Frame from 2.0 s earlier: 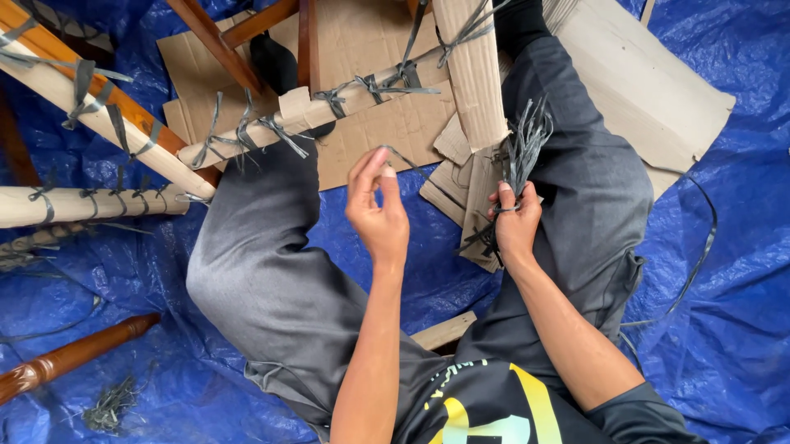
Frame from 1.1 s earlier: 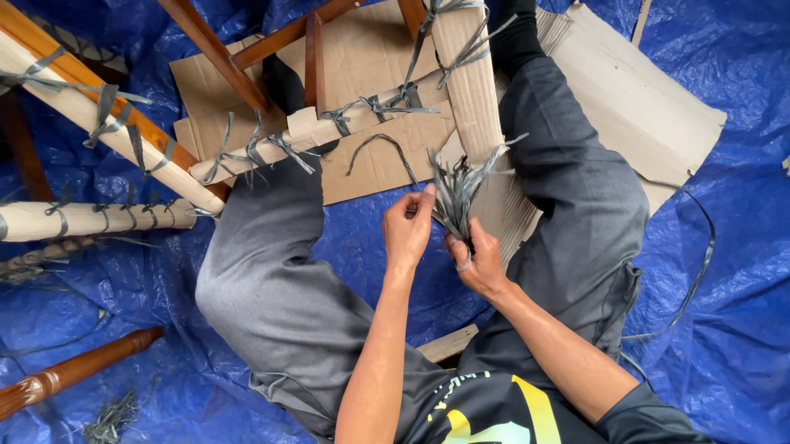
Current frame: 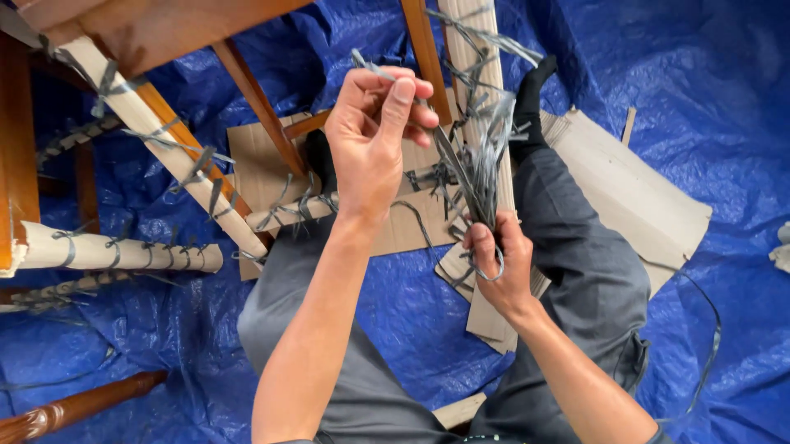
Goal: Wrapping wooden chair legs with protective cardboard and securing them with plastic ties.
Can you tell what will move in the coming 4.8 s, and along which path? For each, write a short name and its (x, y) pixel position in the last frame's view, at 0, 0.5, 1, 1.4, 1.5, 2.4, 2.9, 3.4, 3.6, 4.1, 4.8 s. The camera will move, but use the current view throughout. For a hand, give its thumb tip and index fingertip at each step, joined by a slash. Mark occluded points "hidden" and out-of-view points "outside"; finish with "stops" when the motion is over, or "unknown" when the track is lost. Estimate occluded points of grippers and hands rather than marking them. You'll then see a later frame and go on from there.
bundle of grey plastic ties: (484, 191) (464, 270) (435, 297) stops
grey plastic tie: (426, 117) (396, 19) (396, 58) (425, 78) (440, 77) outside outside outside outside outside outside
left hand: (404, 84)/(407, 83) (392, 22)/(397, 18) (388, 59)/(396, 58) (392, 72)/(402, 72) (403, 77)/(414, 78) (413, 82)/(419, 84) (440, 29)/outside (421, 19)/(415, 30) (428, 8)/(419, 24) outside outside
right hand: (478, 225)/(475, 226) (465, 275)/(461, 236) (425, 230)/(409, 217) (457, 95)/(434, 87) (469, 80)/(448, 75) outside outside/(474, 8) outside outside outside outside

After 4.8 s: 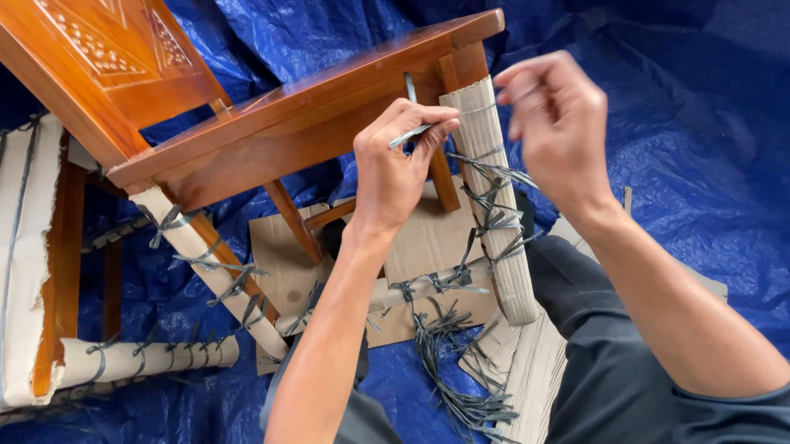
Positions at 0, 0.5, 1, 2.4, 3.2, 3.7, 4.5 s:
grey plastic tie: (451, 117) (441, 119) (467, 132) (473, 110) (469, 109) (452, 113) (460, 102)
left hand: (453, 120)/(453, 107) (437, 136)/(421, 115) (480, 151)/(460, 115) (435, 119)/(440, 127) (417, 130)/(423, 129) (446, 112)/(437, 110) (427, 113)/(437, 97)
right hand: (523, 73)/(508, 84) (469, 113)/(475, 107) (465, 136)/(459, 118) (486, 116)/(484, 111) (475, 94)/(487, 97) (454, 117)/(456, 109) (460, 112)/(464, 109)

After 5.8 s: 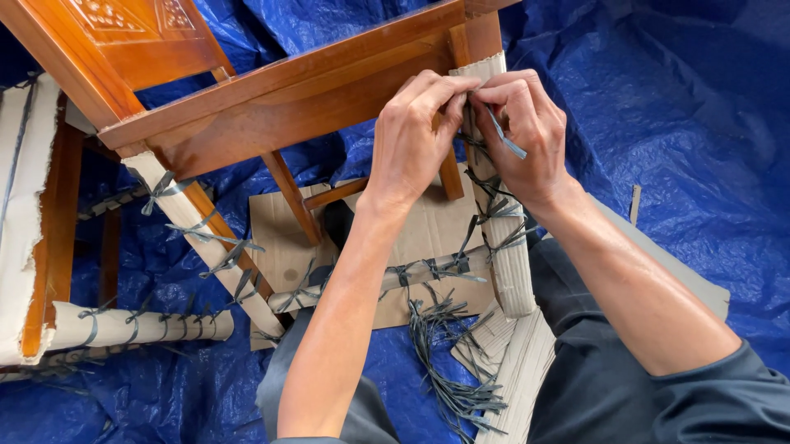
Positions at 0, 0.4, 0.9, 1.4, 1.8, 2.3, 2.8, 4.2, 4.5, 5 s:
bundle of grey plastic ties: (441, 370) (441, 370) (441, 370) (441, 370) (441, 370) (441, 370) (449, 364) (409, 269) (414, 239) (421, 246)
grey plastic tie: hidden hidden hidden hidden hidden hidden hidden (365, 221) (331, 203) (313, 205)
left hand: (461, 94)/(470, 76) (459, 104)/(457, 96) (436, 99)/(433, 94) (494, 237)/(494, 234) (459, 326)/(459, 322) (428, 310)/(424, 308) (424, 307)/(419, 304) (358, 213)/(369, 201) (317, 195)/(321, 173) (289, 199)/(291, 183)
right hand: (476, 100)/(486, 96) (478, 108)/(485, 102) (492, 113)/(499, 108) (586, 115)/(576, 119) (554, 213)/(558, 207) (556, 210)/(561, 207) (597, 269)/(613, 268) (405, 270)/(393, 273) (399, 265)/(379, 256) (397, 257)/(395, 273)

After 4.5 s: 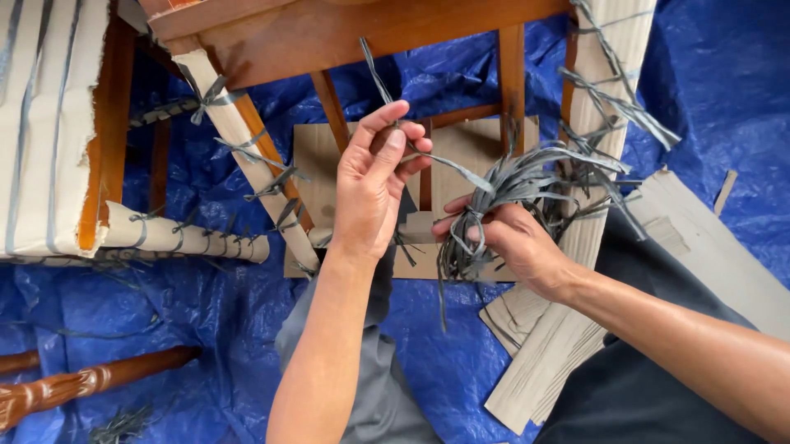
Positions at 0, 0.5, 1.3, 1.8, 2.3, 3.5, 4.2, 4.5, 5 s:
bundle of grey plastic ties: (491, 200) (487, 210) (455, 255) (439, 275) stops
grey plastic tie: (407, 146) (384, 146) (290, 145) (448, 216) (574, 149) (579, 240) (582, 251) (586, 246) (581, 244)
left hand: (394, 134)/(401, 109) (360, 136)/(364, 119) (262, 143)/(260, 127) (449, 219)/(457, 215) (474, 183)/(483, 175) (540, 239)/(544, 253) (571, 262)/(559, 268) (589, 277)/(575, 279) (595, 270)/(585, 271)
right hand: (470, 225)/(445, 213) (462, 218)/(454, 235) (465, 293)/(481, 293) (470, 258)/(482, 201) (753, 159)/(723, 179) (627, 239)/(641, 242) (597, 262)/(607, 250) (579, 243)/(588, 236) (583, 237)/(586, 232)

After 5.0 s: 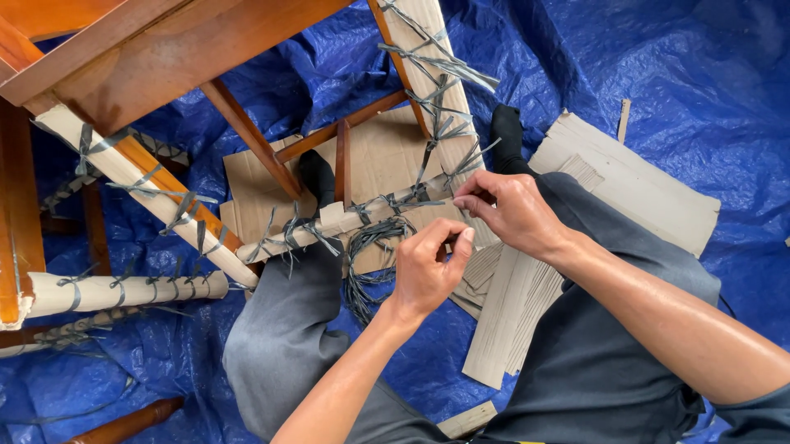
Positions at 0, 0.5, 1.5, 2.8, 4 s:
left hand: (467, 228)/(462, 232) (431, 193)/(443, 190) (434, 204)/(440, 205) (422, 219)/(426, 219) (450, 206)/(450, 191)
right hand: (461, 201)/(465, 195) (458, 215)/(456, 209) (483, 201)/(481, 194) (475, 201)/(477, 194) (462, 204)/(460, 197)

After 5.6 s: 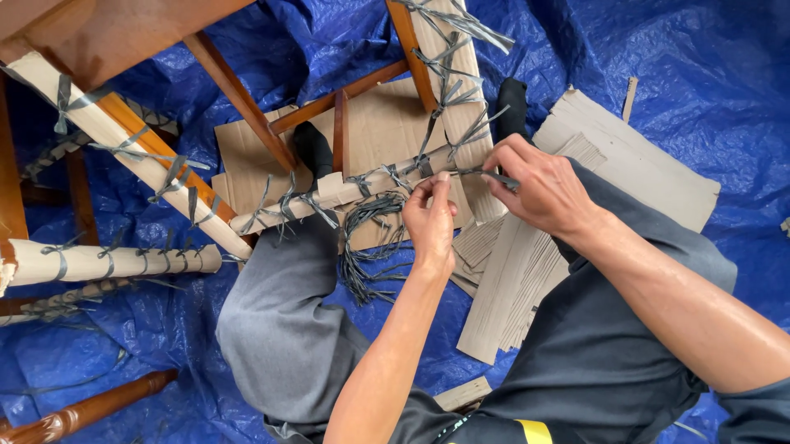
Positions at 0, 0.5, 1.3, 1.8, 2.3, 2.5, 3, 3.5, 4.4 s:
bundle of grey plastic ties: (358, 247) (358, 247) (358, 247) (358, 247) (358, 247) (369, 235) (387, 239) (428, 260) (455, 280)
left hand: (445, 176)/(449, 183) outside (752, 431)/outside (595, 345)/(595, 368) (406, 249)/(397, 240) (373, 239)/(366, 233) (388, 238)/(381, 239) (424, 248)/(425, 248) (461, 288)/(466, 289)
right hand: (492, 183)/(496, 168) (527, 135)/(536, 132) (515, 139)/(523, 138) (516, 143)/(522, 144) (500, 148)/(510, 151) (497, 148)/(508, 153) (510, 130)/(517, 141) (456, 227)/(458, 232) (467, 202)/(473, 206)

